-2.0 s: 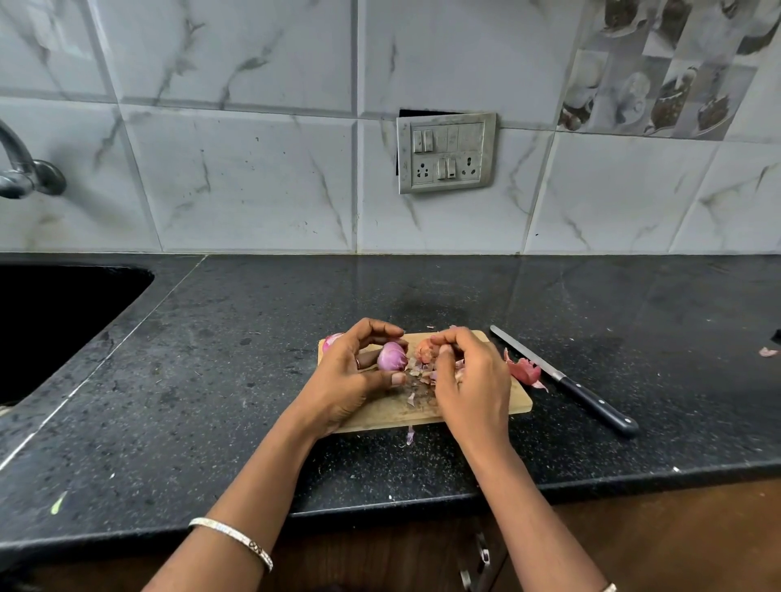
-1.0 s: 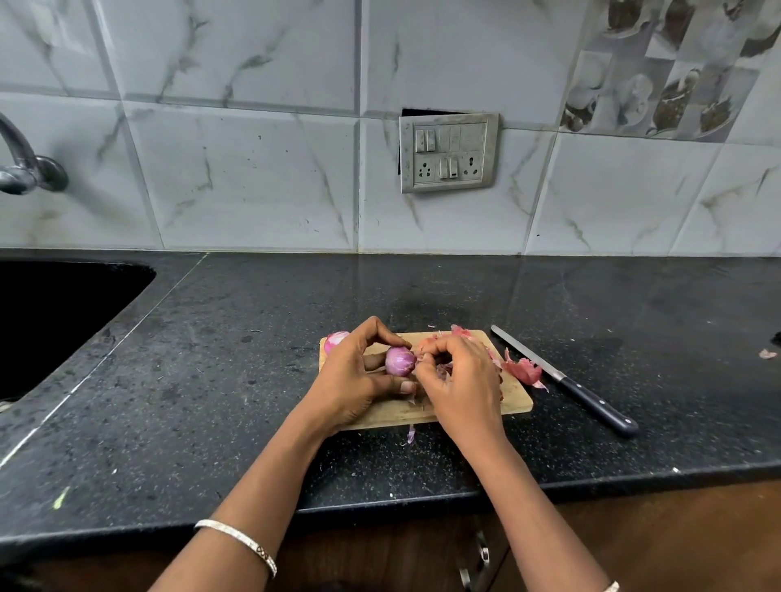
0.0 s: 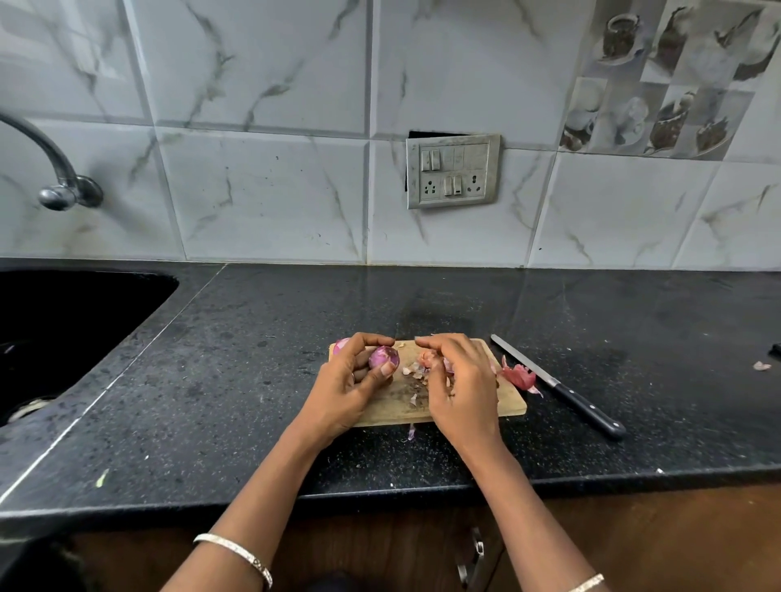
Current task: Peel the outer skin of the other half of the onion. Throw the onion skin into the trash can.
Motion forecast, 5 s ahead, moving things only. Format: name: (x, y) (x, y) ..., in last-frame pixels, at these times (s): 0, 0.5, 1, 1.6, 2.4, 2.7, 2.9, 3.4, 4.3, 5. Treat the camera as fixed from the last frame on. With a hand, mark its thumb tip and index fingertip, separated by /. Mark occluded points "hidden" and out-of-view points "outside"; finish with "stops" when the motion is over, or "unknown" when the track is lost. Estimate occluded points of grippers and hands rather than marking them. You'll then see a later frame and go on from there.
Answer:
small red onion: (383, 359) (377, 360) (353, 382) stops
pile of onion skins: (434, 366) (434, 366) (452, 369) (455, 367) (448, 370) (461, 372) (463, 372) (455, 361) (500, 374) outside
left hand: (393, 365)/(393, 345) (386, 361)/(383, 352) (364, 377)/(356, 361) (446, 382)/(413, 346) (459, 398)/(409, 349) (453, 411)/(413, 345) (447, 408)/(420, 345) (440, 381)/(433, 352) (480, 398)/(489, 388) outside
right hand: (436, 359)/(421, 344) (428, 360)/(420, 350) (401, 413)/(404, 376) (463, 369)/(480, 352) (439, 337)/(437, 364) (466, 345)/(471, 330) (480, 421)/(481, 350) (457, 384)/(453, 362) (484, 394)/(485, 379) outside

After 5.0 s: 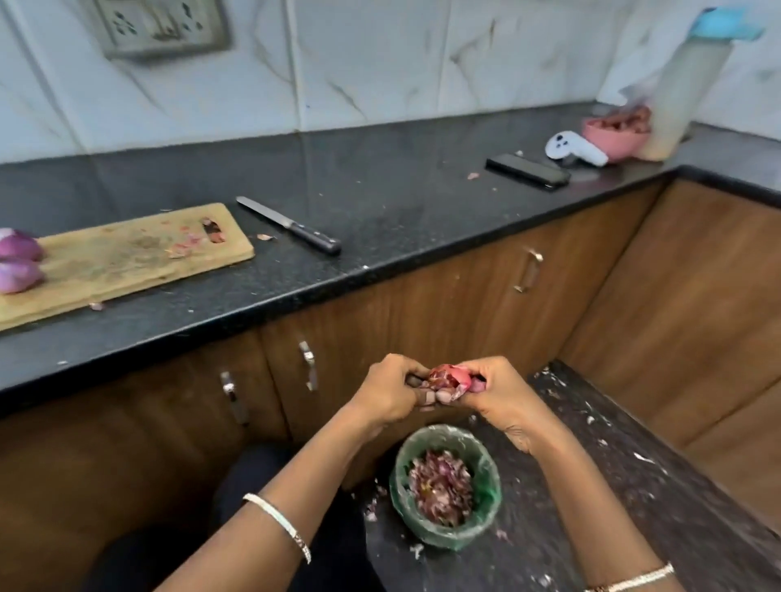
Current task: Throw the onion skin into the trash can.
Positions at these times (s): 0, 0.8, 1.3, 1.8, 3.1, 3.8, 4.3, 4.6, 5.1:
pile of onion skins: (448, 382) (452, 463) (443, 484) (443, 484) hidden hidden hidden hidden hidden
black-handled knife: (290, 225) (290, 225) (290, 225) (290, 225) (290, 225) (290, 225) (290, 225) (266, 204) (272, 210)
left hand: (432, 404)/(435, 390) (446, 445)/(454, 439) (430, 432)/(440, 427) (375, 361)/(384, 357) (205, 282)/(169, 234) (189, 281)/(165, 237) stops
right hand: (435, 403)/(435, 381) (458, 462)/(458, 444) (457, 432)/(455, 420) (411, 355)/(407, 344) (234, 239)/(219, 245) (206, 244)/(196, 232) (226, 221)/(217, 216) (229, 232)/(218, 236) (209, 233)/(226, 245)

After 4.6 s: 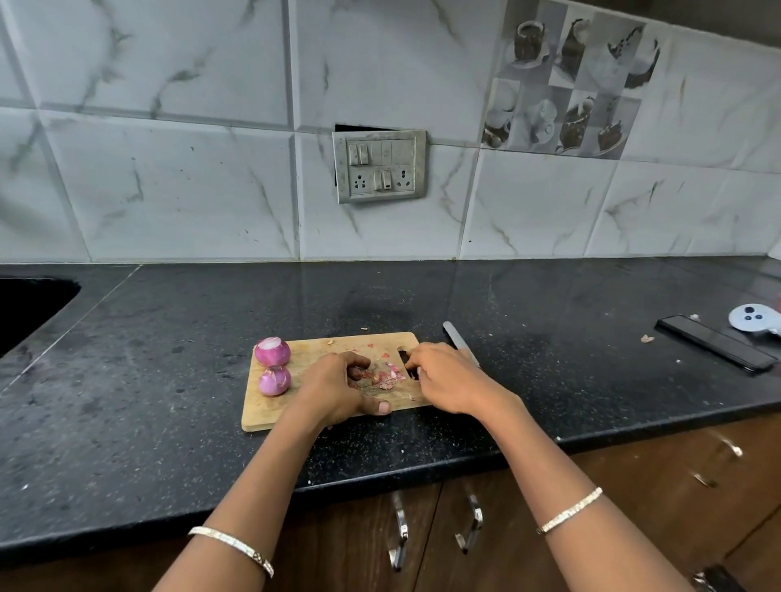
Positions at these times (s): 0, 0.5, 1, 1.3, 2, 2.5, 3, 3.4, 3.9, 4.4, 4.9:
small onion skin scraps: (387, 375) (388, 375) (386, 376) (386, 376) (386, 376) (386, 376) (382, 376) (382, 382) (382, 389) (390, 420) (383, 429)
black-handled knife: (469, 354) (477, 363) (486, 354) (482, 355) (480, 360) (480, 372) stops
left hand: (391, 408)/(368, 362) (390, 406)/(370, 361) (391, 407)/(370, 360) (392, 406)/(369, 360) (391, 409)/(369, 362) (375, 387)/(369, 361) (318, 402)/(330, 389) (315, 406)/(322, 392) stops
right hand: (425, 368)/(408, 365) (407, 364)/(419, 378) (412, 361)/(412, 358) (410, 369)/(420, 366) (460, 364)/(446, 351) (463, 428)/(449, 405) (394, 351)/(382, 340) (359, 374)/(356, 355) (329, 340)/(322, 330) (384, 359)/(368, 375) (356, 400)/(339, 405)

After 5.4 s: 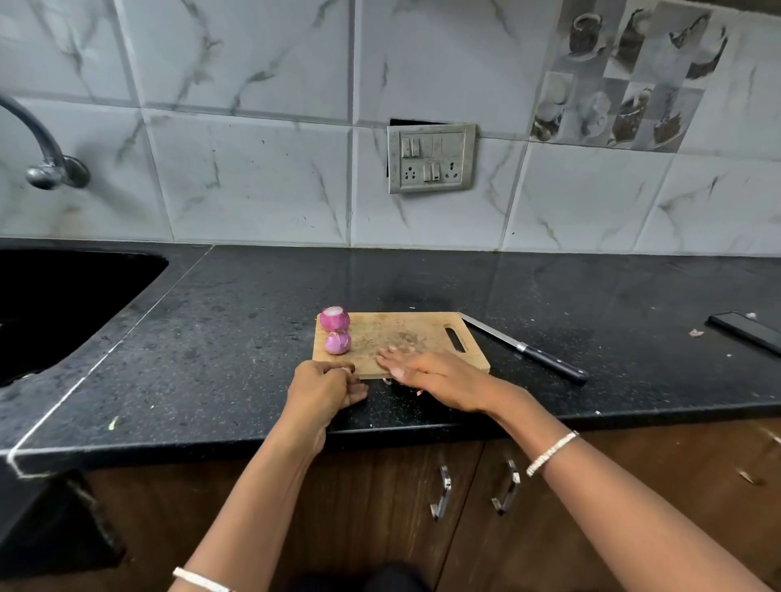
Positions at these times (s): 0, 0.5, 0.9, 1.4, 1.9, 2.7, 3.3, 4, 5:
small onion skin scraps: (441, 387) (449, 383) (439, 387) (427, 381) (427, 413) (428, 469) (447, 467) (437, 475) outside
left hand: (342, 376)/(355, 371) (351, 383)/(355, 378) (391, 398)/(407, 409) (422, 457)/(453, 470) (453, 447)/(484, 448) (442, 448)/(468, 447) (447, 454)/(480, 458) (443, 451)/(477, 454) outside
right hand: (395, 372)/(381, 361) (387, 405)/(374, 384) (456, 375)/(453, 375) (405, 371)/(418, 373) (433, 416)/(431, 419) (447, 433)/(413, 394) (452, 379)/(452, 366) (460, 463)/(435, 437) outside

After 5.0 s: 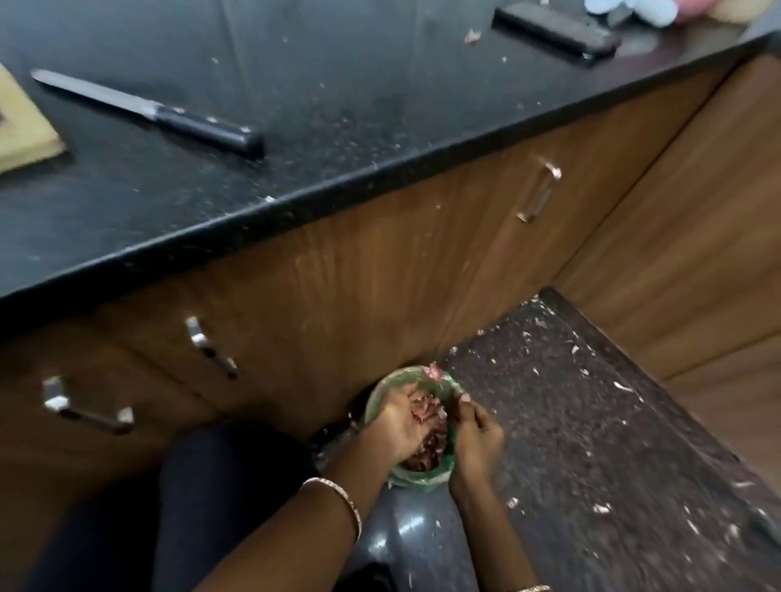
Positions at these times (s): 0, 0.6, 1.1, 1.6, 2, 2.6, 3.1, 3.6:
wooden cutting board: (22, 124) (22, 124) (22, 124) (22, 124) (22, 124) (22, 124) outside outside
left hand: (413, 386)/(437, 390) (401, 372)/(421, 389) (400, 371)/(419, 389) (367, 379)/(383, 381) (186, 392)/(209, 394) outside outside outside
right hand: (461, 401)/(449, 402) (427, 400)/(418, 407) (417, 396)/(421, 397) (389, 379)/(388, 377) (219, 394)/(213, 397) outside outside/(16, 112) outside

